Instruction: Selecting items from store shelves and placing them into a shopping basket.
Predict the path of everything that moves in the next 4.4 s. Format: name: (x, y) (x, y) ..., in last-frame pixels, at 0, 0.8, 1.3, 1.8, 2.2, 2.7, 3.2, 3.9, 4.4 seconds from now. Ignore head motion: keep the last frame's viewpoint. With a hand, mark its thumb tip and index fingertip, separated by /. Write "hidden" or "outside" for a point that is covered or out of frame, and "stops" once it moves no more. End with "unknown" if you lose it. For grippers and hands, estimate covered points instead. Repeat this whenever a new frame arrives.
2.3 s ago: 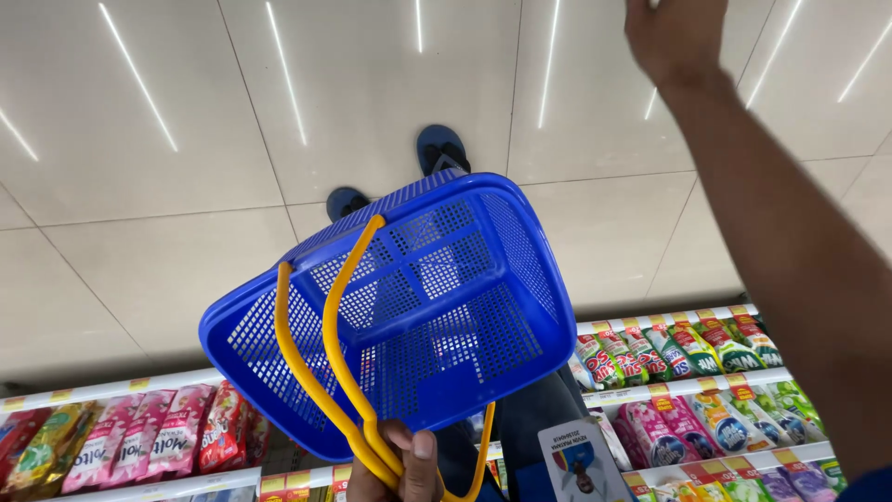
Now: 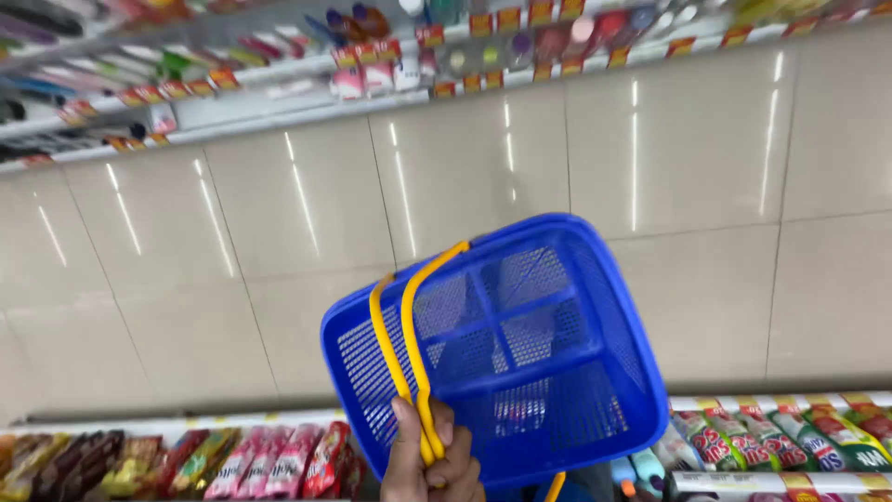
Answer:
blue shopping basket with yellow handles: (493, 356) outside outside outside outside outside outside outside outside
left hand: (388, 400)/(439, 432) outside outside outside outside outside outside outside unknown

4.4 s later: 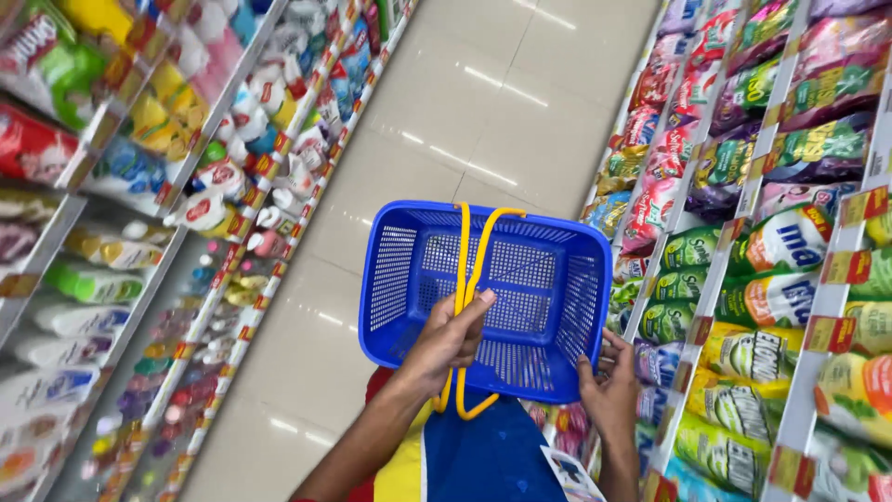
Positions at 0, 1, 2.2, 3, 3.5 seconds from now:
blue shopping basket with yellow handles: (486, 300) outside outside outside outside
left hand: (488, 299)/(475, 318) outside outside outside outside
right hand: (581, 358)/(604, 330) outside outside outside outside

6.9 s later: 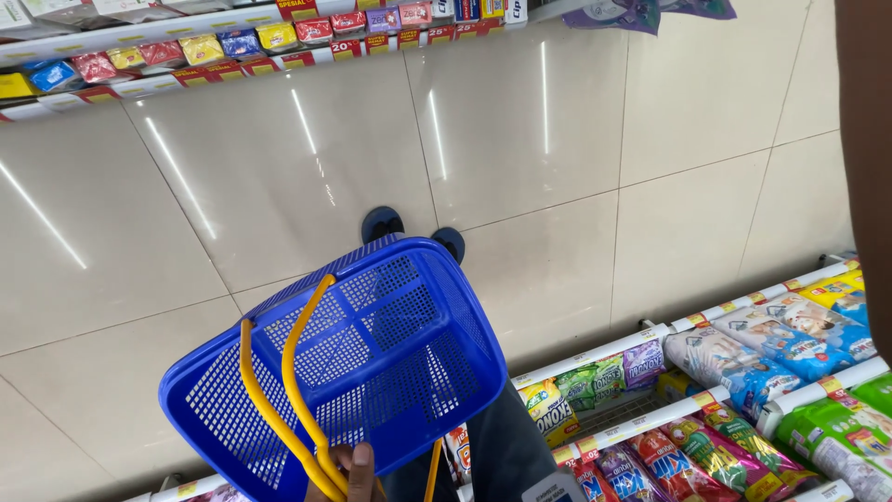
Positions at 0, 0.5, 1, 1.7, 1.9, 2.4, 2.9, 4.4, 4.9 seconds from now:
blue shopping basket with yellow handles: (334, 374) outside outside outside outside (286, 318) (254, 243) hidden hidden
left hand: (361, 448)/(348, 461) outside outside outside outside (237, 365)/(253, 349) (192, 287)/(203, 272) unknown

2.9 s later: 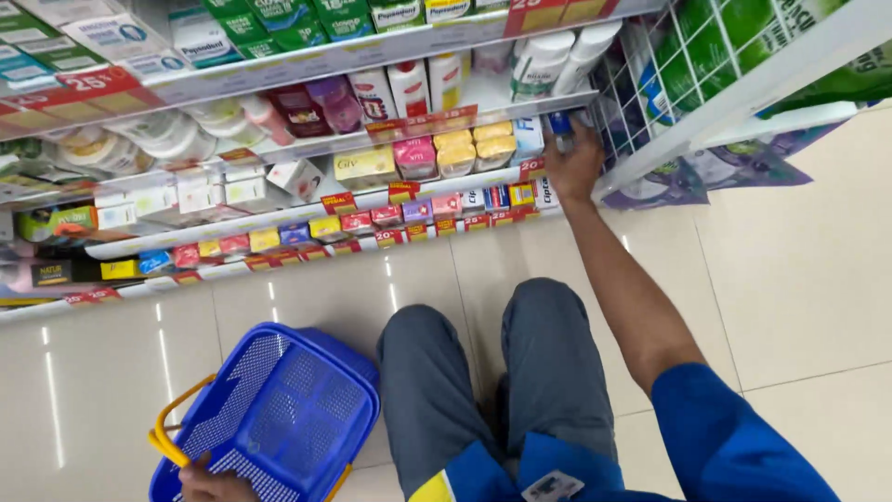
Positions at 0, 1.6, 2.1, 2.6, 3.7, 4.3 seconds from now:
blue and white Pepsodent toothpaste box: (560, 128) outside outside outside hidden hidden
right hand: (550, 133)/(570, 114) (432, 3)/outside outside outside (570, 153)/(595, 136) (562, 159)/(574, 157)

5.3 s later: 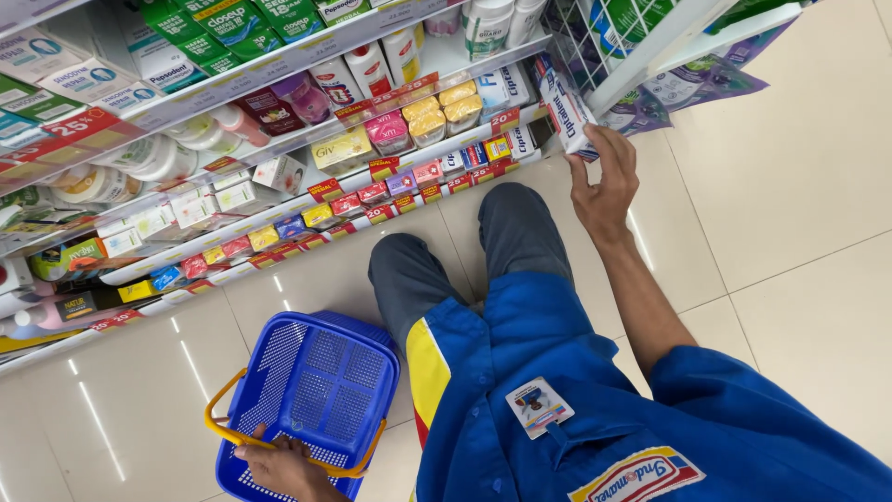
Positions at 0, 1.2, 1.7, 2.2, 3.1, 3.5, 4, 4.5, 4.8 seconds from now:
white Ciptadent toothpaste box: (564, 109) (523, 75) (527, 72) (526, 72) (520, 73) (527, 78) (527, 74) stops
right hand: (566, 155)/(585, 129) (532, 99)/(527, 50) (560, 96)/(557, 86) (556, 98)/(548, 95) (525, 64)/(522, 62) (527, 70)/(523, 66) (525, 62)/(525, 56) (324, 191)/(315, 151) (287, 184)/(286, 141)

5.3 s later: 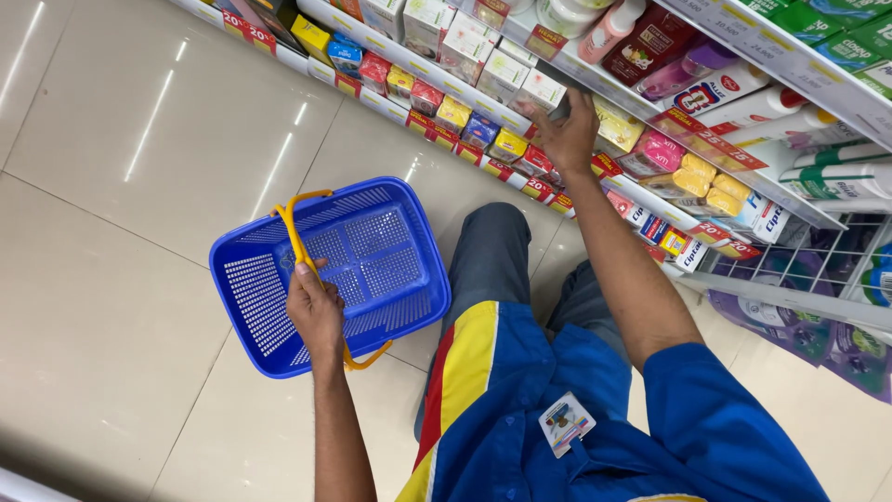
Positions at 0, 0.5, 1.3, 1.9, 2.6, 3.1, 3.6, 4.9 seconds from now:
left hand: (301, 265)/(332, 266) (394, 77)/(390, 41) (404, 28)/(414, 17) (414, 30)/(430, 12) (399, 100)/(400, 65) (395, 97)/(405, 69) (343, 77)/(340, 35) (414, 105)/(424, 75)
right hand: (525, 107)/(556, 81) (539, 212)/(556, 192) (608, 272)/(623, 258) (601, 263)/(615, 248) (613, 272)/(625, 258) (623, 279)/(636, 270) (631, 290)/(643, 280) (619, 288)/(631, 278)

